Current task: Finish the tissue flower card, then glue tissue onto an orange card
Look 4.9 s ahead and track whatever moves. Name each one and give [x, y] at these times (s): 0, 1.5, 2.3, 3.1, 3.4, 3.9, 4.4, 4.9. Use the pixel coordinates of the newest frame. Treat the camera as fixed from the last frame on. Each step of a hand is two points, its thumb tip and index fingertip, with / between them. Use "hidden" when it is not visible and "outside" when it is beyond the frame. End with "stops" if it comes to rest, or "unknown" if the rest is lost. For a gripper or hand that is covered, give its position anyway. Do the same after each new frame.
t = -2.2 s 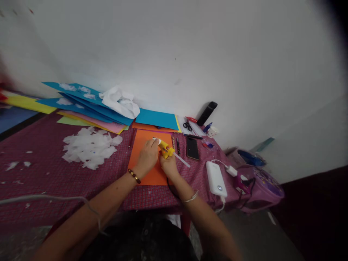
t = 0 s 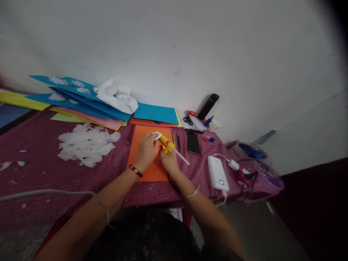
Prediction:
yellow hot glue gun: [166, 144] [167, 142] [170, 140] [172, 142] [173, 143] [171, 140] [166, 145] [162, 146]
small white tissue piece: [158, 136] [153, 143] [156, 138] [159, 141] [163, 145] [152, 142] [157, 140] [152, 146]
left hand: [155, 140]/[160, 137] [153, 139]/[151, 142] [153, 140]/[155, 143] [158, 144]/[160, 147] [162, 141]/[161, 144] [153, 139]/[150, 140] [156, 145]/[159, 143] [153, 141]/[151, 141]
right hand: [160, 151]/[160, 147] [161, 149]/[164, 147] [162, 148]/[166, 151] unknown

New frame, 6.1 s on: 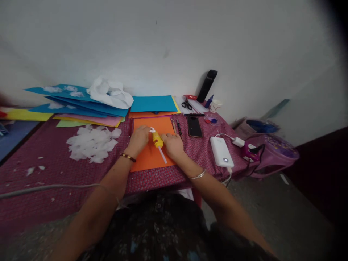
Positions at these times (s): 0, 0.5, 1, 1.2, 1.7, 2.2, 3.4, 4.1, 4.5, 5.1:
yellow hot glue gun: [157, 139] [158, 143] [159, 145] [157, 147] [155, 142] [156, 147] [153, 143] [169, 131] [158, 134] [160, 135]
small white tissue piece: [152, 130] [158, 135] [158, 137] [156, 139] [142, 127] [152, 137] [139, 116] [141, 136] [143, 136] [124, 128]
left hand: [148, 132]/[153, 131] [155, 139]/[158, 139] [155, 141]/[158, 142] [154, 145]/[157, 143] [140, 131]/[144, 131] [149, 143]/[153, 142] [138, 121]/[142, 119] [144, 137]/[142, 134] [147, 136]/[149, 135] [124, 128]/[123, 124]
right hand: [163, 139]/[163, 139] [164, 140]/[163, 140] [163, 141]/[163, 141] [162, 141]/[162, 142] [162, 142]/[161, 141] [161, 143]/[161, 143] [160, 143]/[159, 143] [161, 136]/[164, 137] [162, 132]/[156, 145] [162, 139]/[160, 133]

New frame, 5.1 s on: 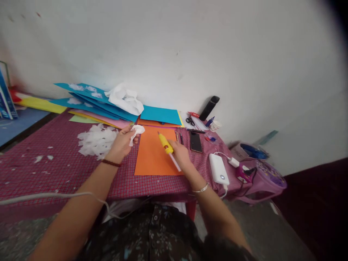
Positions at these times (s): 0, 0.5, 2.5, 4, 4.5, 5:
yellow hot glue gun: [166, 144] [159, 157] [154, 154] [165, 147] [171, 137] [164, 144]
small white tissue piece: [137, 132] [139, 134] [148, 143] [139, 136] [144, 140] [145, 135]
left hand: [137, 132]/[137, 129] [142, 135]/[138, 131] [151, 137]/[144, 145] [137, 123]/[138, 135] [148, 135]/[147, 135] [147, 134]/[145, 132]
right hand: [168, 148]/[166, 142] [167, 164]/[162, 152] [156, 161]/[158, 155] [165, 155]/[162, 147] [167, 145]/[166, 142] [164, 148]/[163, 146]

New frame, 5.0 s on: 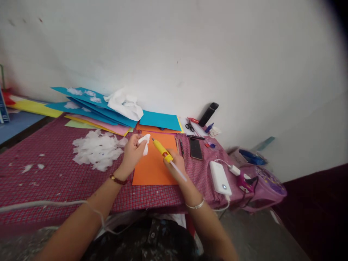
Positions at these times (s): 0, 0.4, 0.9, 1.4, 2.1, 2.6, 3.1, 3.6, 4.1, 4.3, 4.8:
yellow hot glue gun: [164, 152] [159, 154] [155, 157] [168, 147] [164, 149] [199, 145] [230, 141] [219, 155] [221, 157] stops
small white tissue piece: [145, 142] [153, 147] [152, 149] [142, 140] [151, 143] [161, 153] [149, 149] [151, 148] [149, 153] [151, 154] [158, 150]
left hand: [147, 141]/[145, 139] [154, 147]/[156, 148] [152, 148]/[152, 153] [143, 137]/[141, 134] [151, 142]/[149, 140] [160, 149]/[159, 148] [154, 149]/[151, 143] [155, 153]/[153, 141] [156, 155]/[159, 148] [155, 158]/[160, 148] [155, 152]/[157, 148]
right hand: [163, 155]/[162, 153] [161, 158]/[161, 156] [158, 161]/[159, 160] [163, 154]/[162, 153] [159, 156]/[159, 155] unknown

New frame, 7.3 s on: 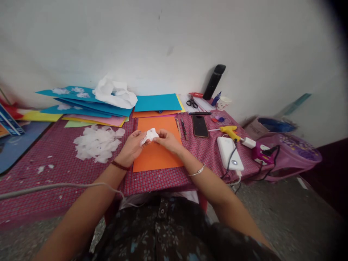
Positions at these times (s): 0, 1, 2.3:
small white tissue piece: [151, 136] [148, 143] [147, 141]
right hand: [152, 140]/[155, 137] [157, 136]/[159, 137] [158, 132]/[162, 133]

